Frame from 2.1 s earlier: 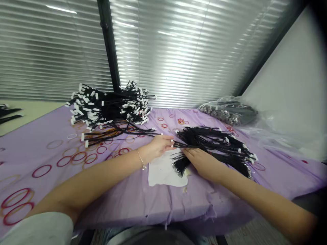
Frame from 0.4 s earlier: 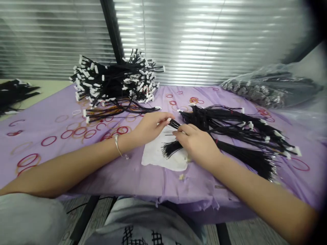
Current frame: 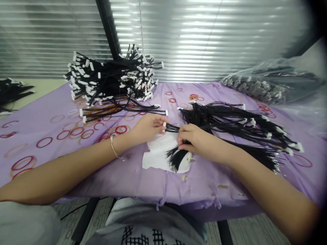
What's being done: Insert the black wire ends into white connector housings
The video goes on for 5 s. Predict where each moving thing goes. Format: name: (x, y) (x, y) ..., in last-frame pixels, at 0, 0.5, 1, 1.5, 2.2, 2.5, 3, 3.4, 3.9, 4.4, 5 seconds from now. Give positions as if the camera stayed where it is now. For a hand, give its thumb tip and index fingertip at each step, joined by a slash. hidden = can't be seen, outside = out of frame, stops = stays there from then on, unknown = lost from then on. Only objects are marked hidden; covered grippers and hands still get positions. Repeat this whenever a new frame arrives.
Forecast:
black wire harness with white connector: (171, 128) (181, 118) (171, 127) (171, 130) (169, 136) (170, 142) stops
single black wire with metal tip: hidden hidden hidden hidden (177, 134) (178, 139) (180, 138) (178, 139) stops
left hand: (166, 130)/(169, 124) (175, 117)/(183, 116) (165, 128)/(170, 125) (169, 131)/(173, 128) (168, 138)/(171, 133) (173, 143)/(172, 141) (172, 143)/(172, 140) (172, 143)/(172, 141) stops
right hand: (179, 146)/(179, 146) (180, 145)/(175, 140) (178, 145)/(176, 145) (178, 147)/(177, 148) (179, 137)/(180, 142) (182, 141)/(182, 146) (185, 142)/(184, 145) (183, 142)/(182, 145) stops

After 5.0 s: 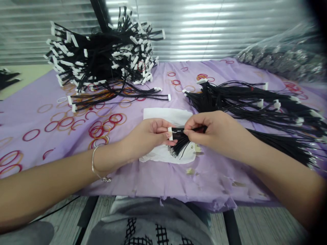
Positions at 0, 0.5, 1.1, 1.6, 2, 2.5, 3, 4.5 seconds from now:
single black wire with metal tip: (183, 130) (183, 129) (182, 127) (181, 128) (180, 127) (179, 125) stops
left hand: (175, 136)/(177, 132) (174, 136)/(177, 132) (174, 136)/(181, 132) (173, 137)/(178, 132) (175, 135)/(176, 132) (175, 133)/(176, 129) (173, 129)/(173, 128) (172, 128)/(178, 124)
right hand: (190, 134)/(187, 138) (189, 133)/(188, 137) (187, 130)/(186, 134) (184, 131)/(185, 135) (182, 128)/(182, 134) (181, 127)/(177, 131) (177, 127)/(176, 133) (181, 128)/(181, 130)

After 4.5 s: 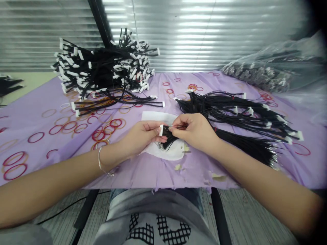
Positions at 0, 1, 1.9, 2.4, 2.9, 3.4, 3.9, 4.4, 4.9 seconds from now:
left hand: (164, 130)/(169, 127) (164, 130)/(165, 128) (165, 138)/(167, 128) (163, 138)/(168, 129) (160, 127)/(161, 128) (160, 130)/(161, 131) (160, 130)/(162, 131) (162, 130)/(164, 132) (160, 130)/(160, 132)
right hand: (172, 130)/(172, 132) (176, 125)/(173, 126) (172, 133)/(170, 134) (167, 132)/(167, 133) (174, 141)/(172, 140) (173, 140)/(170, 143) (173, 138)/(172, 140) (174, 141)/(175, 142) (173, 144)/(169, 146)

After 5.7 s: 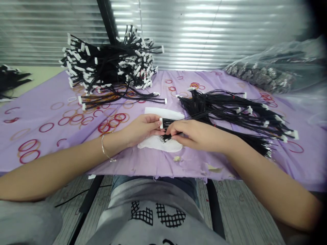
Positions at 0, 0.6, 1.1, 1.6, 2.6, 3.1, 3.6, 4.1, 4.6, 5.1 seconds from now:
single black wire with metal tip: (171, 134) (171, 125) stops
left hand: (163, 124)/(164, 124) (165, 126)/(168, 126) (168, 127)/(170, 127) stops
right hand: (174, 138)/(171, 138) (173, 127)/(176, 133) (174, 129)/(174, 132) (174, 130)/(174, 134) (173, 129)/(174, 134) (171, 128)/(172, 132) (173, 130)/(172, 133) (173, 128)/(173, 133) (173, 127)/(171, 129) (172, 126)/(171, 128)

